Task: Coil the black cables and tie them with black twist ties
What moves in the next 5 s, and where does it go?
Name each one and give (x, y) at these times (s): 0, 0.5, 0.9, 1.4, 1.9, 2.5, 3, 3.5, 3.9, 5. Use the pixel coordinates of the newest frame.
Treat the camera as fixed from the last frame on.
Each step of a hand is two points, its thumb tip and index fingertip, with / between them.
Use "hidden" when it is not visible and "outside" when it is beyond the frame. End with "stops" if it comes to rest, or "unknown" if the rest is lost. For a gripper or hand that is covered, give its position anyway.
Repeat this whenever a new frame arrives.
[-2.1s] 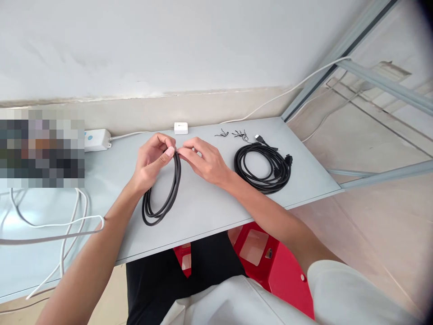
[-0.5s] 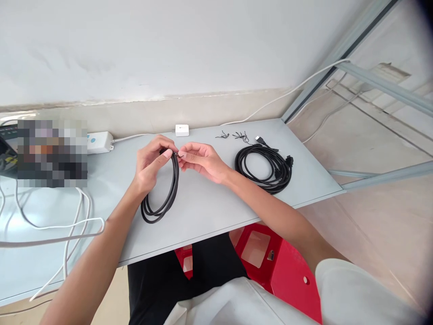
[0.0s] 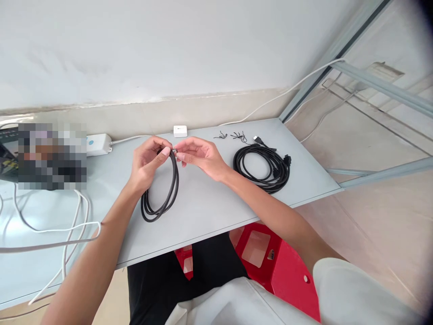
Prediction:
black HDMI cable: (160, 185) (161, 185) (162, 184) (165, 185) (167, 186) (171, 184) (185, 183) (186, 186) (187, 189) (193, 192)
black twist tie: (174, 152) (175, 150) (173, 150) (176, 150) (177, 152) (180, 155) (182, 156) (183, 157) (182, 159) hidden
left hand: (170, 151)/(171, 150) (170, 150)/(172, 150) (168, 150)/(170, 147) (174, 152)/(174, 148) (176, 158)/(173, 150) (176, 159)/(175, 156) (183, 159)/(179, 156) (183, 156)/(182, 153) (184, 157)/(180, 156) (187, 160)/(181, 161)
right hand: (178, 158)/(176, 151) (176, 154)/(178, 150) (175, 159)/(176, 155) (181, 153)/(179, 155) (182, 153)/(184, 155) (182, 145)/(186, 154) (182, 150)/(186, 161) (181, 155)/(183, 161) (182, 156)/(183, 163) (178, 160)/(186, 162)

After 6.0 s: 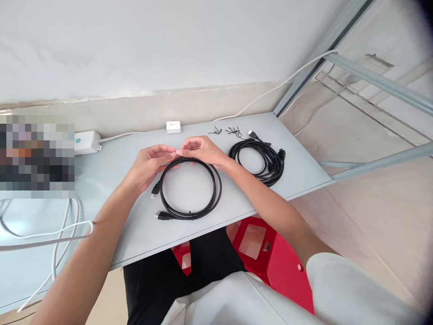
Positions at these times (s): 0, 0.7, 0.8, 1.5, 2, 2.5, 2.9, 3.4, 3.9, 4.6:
black HDMI cable: (190, 188) (191, 190) (191, 189) (188, 187) (188, 187) (183, 184) (182, 182) (182, 181) (180, 180) (183, 177)
left hand: (179, 156)/(176, 153) (183, 160)/(177, 155) (183, 160)/(176, 154) (184, 157)/(185, 155) (184, 161)/(179, 156) (182, 156)/(180, 152) (180, 156)/(176, 152) (182, 156)/(176, 150) (180, 155)/(173, 150) (176, 154)/(167, 148)

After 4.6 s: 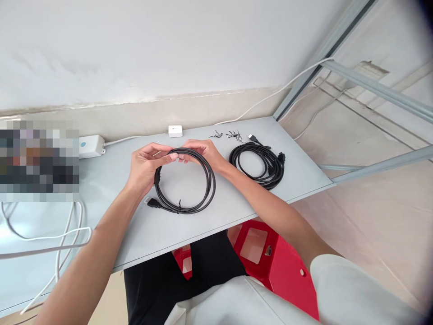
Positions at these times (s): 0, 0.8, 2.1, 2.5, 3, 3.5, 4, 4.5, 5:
black HDMI cable: (185, 181) (186, 180) (188, 188) (185, 183) (182, 166) (176, 165) (162, 126) (180, 145) (196, 181)
black twist tie: hidden hidden (171, 156) (173, 149) (172, 153) (171, 158) (170, 163) (169, 172) (168, 181)
left hand: (178, 158)/(169, 152) (176, 157)/(167, 151) (174, 160)/(163, 154) (173, 150)/(166, 141) (150, 127)/(172, 146) (171, 158)/(174, 144) (170, 173)/(162, 152) (159, 185)/(175, 181) (158, 193)/(168, 202)
right hand: (180, 158)/(179, 157) (177, 156)/(179, 158) (179, 157)/(181, 163) (179, 148)/(186, 157) (176, 151)/(176, 156) (178, 158)/(175, 164) (173, 163)/(178, 168) (167, 176)/(175, 177) (166, 181)/(179, 180)

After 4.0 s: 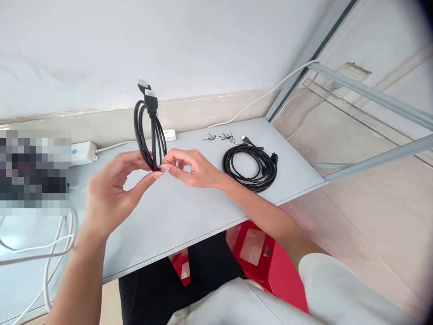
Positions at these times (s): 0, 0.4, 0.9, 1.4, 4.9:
black HDMI cable: (150, 131) (170, 148) (188, 185) (157, 161) (145, 182)
black twist tie: (160, 168) (160, 176) (159, 186) hidden hidden
left hand: (161, 178)/(151, 158) (150, 191)/(166, 185) (150, 198)/(160, 207) (143, 186)/(128, 183) unknown
right hand: (163, 167)/(169, 172) (158, 181)/(167, 182) (158, 186)/(170, 184) (155, 165)/(168, 184) (178, 150)/(184, 159)

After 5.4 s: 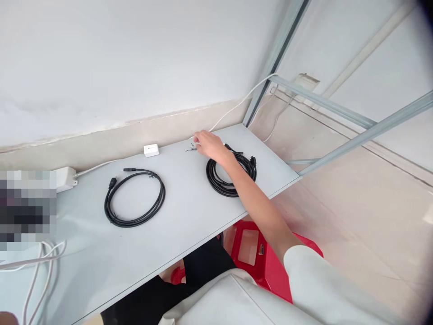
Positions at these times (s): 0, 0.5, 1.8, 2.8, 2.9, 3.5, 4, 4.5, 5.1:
black HDMI cable: (231, 172) (231, 172) (230, 155) (224, 179) (226, 179) (227, 177) (233, 173) (227, 160) (226, 123)
right hand: (198, 146)/(194, 144) (199, 156)/(203, 153) (224, 151)/(228, 147) (236, 171)/(243, 163) (240, 172)/(249, 168) (252, 147)/(251, 155) (299, 106)/(285, 111) (251, 155)/(256, 160) (246, 164)/(241, 157)

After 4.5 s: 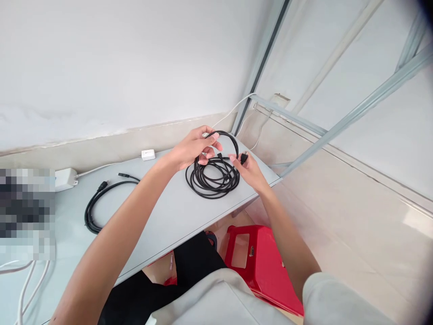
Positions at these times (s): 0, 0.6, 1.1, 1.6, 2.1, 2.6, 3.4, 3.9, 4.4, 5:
black HDMI cable: (214, 160) (210, 128) (174, 112) (119, 86) (144, 171) (157, 192) (151, 202) (144, 202) (141, 205) (146, 200)
black HDMI cable: (212, 178) (212, 178) (212, 178) (199, 176) (182, 178) (182, 178) (182, 178) (190, 181) (185, 163) (223, 165)
left hand: (226, 135)/(215, 138) (195, 91)/(196, 96) unknown
right hand: (233, 155)/(239, 160) (229, 163)/(227, 159) (215, 182)/(216, 173) (188, 171)/(183, 163) (164, 173)/(174, 162) (163, 175)/(167, 175) (148, 180)/(146, 181) (184, 172)/(189, 165) (185, 146)/(190, 149) (219, 151)/(224, 152)

